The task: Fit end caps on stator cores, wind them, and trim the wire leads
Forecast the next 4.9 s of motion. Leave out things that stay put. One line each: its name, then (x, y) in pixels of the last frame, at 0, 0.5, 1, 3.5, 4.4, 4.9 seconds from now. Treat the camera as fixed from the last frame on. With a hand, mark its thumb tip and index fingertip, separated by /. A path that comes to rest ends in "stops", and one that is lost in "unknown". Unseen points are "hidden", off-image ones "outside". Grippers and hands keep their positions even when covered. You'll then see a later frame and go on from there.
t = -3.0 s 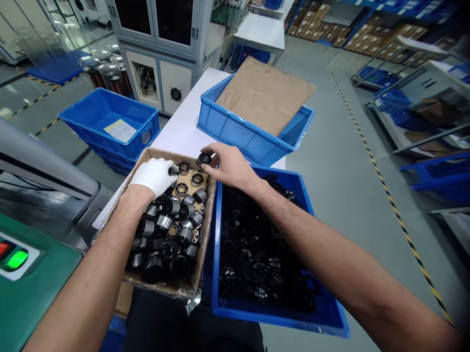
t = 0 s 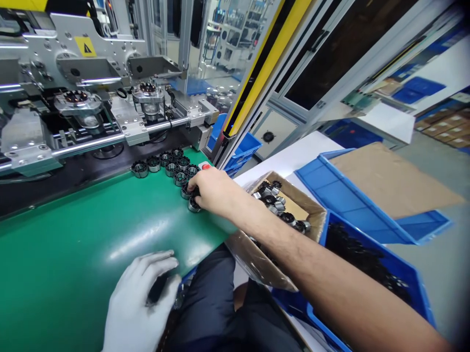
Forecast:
bunch of black and silver stator cores: hidden hidden hidden (299, 197) (297, 196) (220, 232)
left hand: (172, 271)/(176, 269) (164, 274)/(167, 264) (283, 227)/(278, 221) (285, 181)/(288, 180) (207, 266)/(207, 259) (172, 245)/(171, 240)
right hand: (203, 198)/(191, 197) (265, 187)/(255, 178) (289, 194)/(287, 193) (308, 201)/(296, 195) (302, 197)/(294, 195) (234, 242)/(219, 238)

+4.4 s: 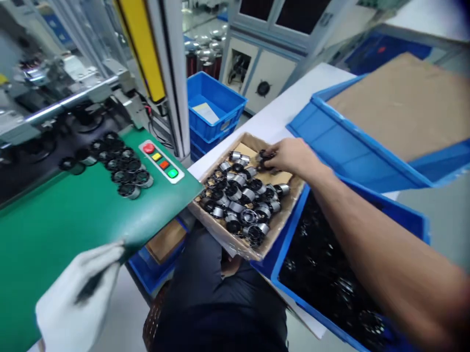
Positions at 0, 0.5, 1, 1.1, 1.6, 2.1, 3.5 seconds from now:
bunch of black and silver stator cores: (266, 159) (149, 221) (146, 212) (147, 210) (147, 210) (149, 210) (151, 206)
left hand: (123, 259)/(126, 251) (89, 244)/(101, 237) (76, 243)/(90, 230) (39, 242)/(65, 214) (43, 178)/(81, 160) (54, 173)/(88, 159) (88, 190)/(88, 172)
right hand: (268, 161)/(263, 159) (159, 230)/(150, 226) (142, 209)/(141, 204) (130, 180)/(128, 175) (106, 127)/(114, 129) (108, 128)/(112, 129) (123, 142)/(127, 138)

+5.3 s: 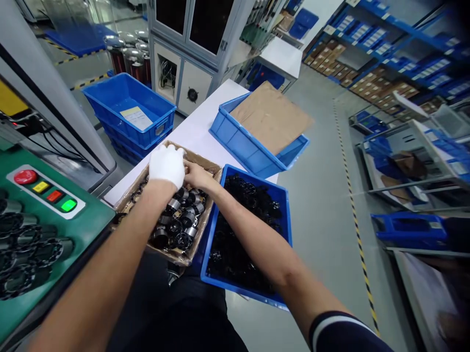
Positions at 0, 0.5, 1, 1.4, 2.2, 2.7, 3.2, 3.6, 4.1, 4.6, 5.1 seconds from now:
bunch of black and silver stator cores: hidden (193, 172) (193, 172) (193, 172) (186, 171) (178, 185) outside outside outside outside outside
left hand: (186, 167)/(183, 162) (192, 148)/(186, 149) (173, 174)/(172, 167) (178, 176)/(173, 170) (174, 237)/(173, 228) outside outside outside outside outside (154, 197)/(153, 189)
right hand: (171, 176)/(174, 173) (194, 177)/(189, 169) (200, 185)/(204, 185) (201, 186)/(202, 184) (192, 180)/(181, 177) (180, 194)/(169, 191) outside outside outside (180, 251)/(180, 238) (157, 172)/(159, 163)

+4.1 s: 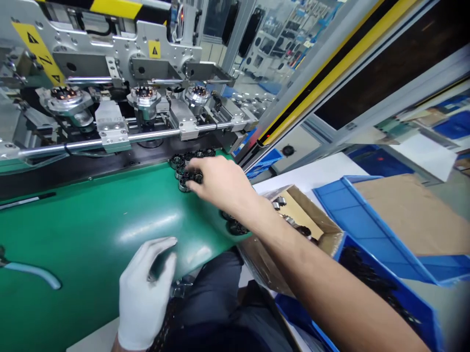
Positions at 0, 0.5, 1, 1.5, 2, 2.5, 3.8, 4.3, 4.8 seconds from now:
black and silver stator core: hidden hidden hidden hidden hidden hidden (348, 286) (313, 296) (281, 304)
left hand: (170, 251)/(176, 246) (178, 240)/(174, 239) (304, 217)/(297, 209) (294, 203)/(285, 196) (301, 208)/(292, 199) (302, 219)/(295, 214) (353, 293)/(353, 285) (325, 318)/(315, 303) (282, 314)/(290, 311)
right hand: (193, 186)/(188, 176) (341, 273)/(328, 263) (293, 197)/(292, 191) (302, 207)/(300, 204) (291, 212)/(292, 213) (316, 235)/(311, 227) (296, 206)/(292, 206) (264, 205)/(252, 197) (297, 211)/(288, 206)

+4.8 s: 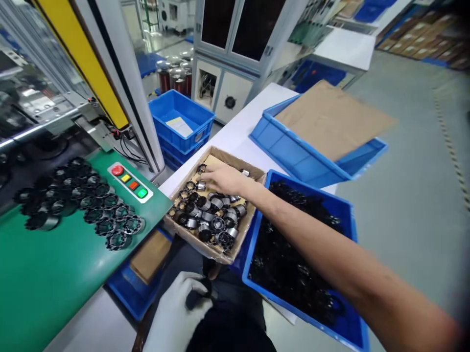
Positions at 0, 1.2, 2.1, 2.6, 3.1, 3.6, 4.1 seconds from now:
black and silver stator core: (198, 291) (209, 260) (197, 266) (119, 288) (35, 312) (30, 316) hidden
bunch of black and silver stator cores: (201, 176) (206, 177) (204, 178) (198, 182) outside (6, 274) hidden
left hand: (202, 300)/(202, 297) (212, 262)/(213, 262) (203, 269)/(203, 271) unknown
right hand: (207, 184)/(201, 182) (213, 186)/(206, 183) (210, 182)/(204, 169) (210, 183)/(208, 179) (63, 275)/(51, 274) (62, 246)/(61, 236) (232, 181)/(229, 174)

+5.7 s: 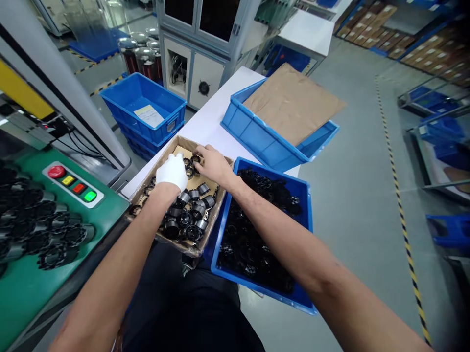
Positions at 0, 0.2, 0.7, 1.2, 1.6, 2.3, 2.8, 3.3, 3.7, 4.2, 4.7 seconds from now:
bunch of black and silver stator cores: (66, 246) (66, 246) (66, 246) hidden hidden (95, 243) (93, 243) (70, 253) (70, 246) (71, 237) (71, 237)
bunch of black and silver stator cores: hidden outside outside outside outside (24, 261) (20, 259) outside outside hidden hidden
bunch of black and silver stator cores: (194, 162) (187, 170) (125, 219) outside outside (10, 309) (13, 308) (5, 313) outside outside hidden
left hand: (186, 177)/(183, 156) (194, 210)/(195, 189) outside outside outside outside outside (66, 303)/outside (46, 294)/outside (131, 271)/(128, 238) (187, 201)/(183, 194)
right hand: (197, 164)/(194, 156) (189, 174)/(187, 168) unknown

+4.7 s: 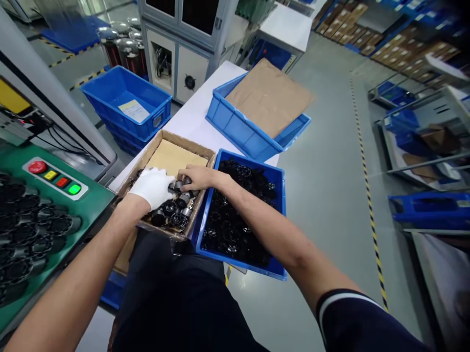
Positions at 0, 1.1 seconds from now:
black and silver stator core: (184, 182) (181, 171)
black and silver stator core: (173, 187) (173, 170)
left hand: (172, 193)/(169, 186) (169, 176)/(169, 171)
right hand: (182, 190)/(179, 183) (181, 178)/(176, 175)

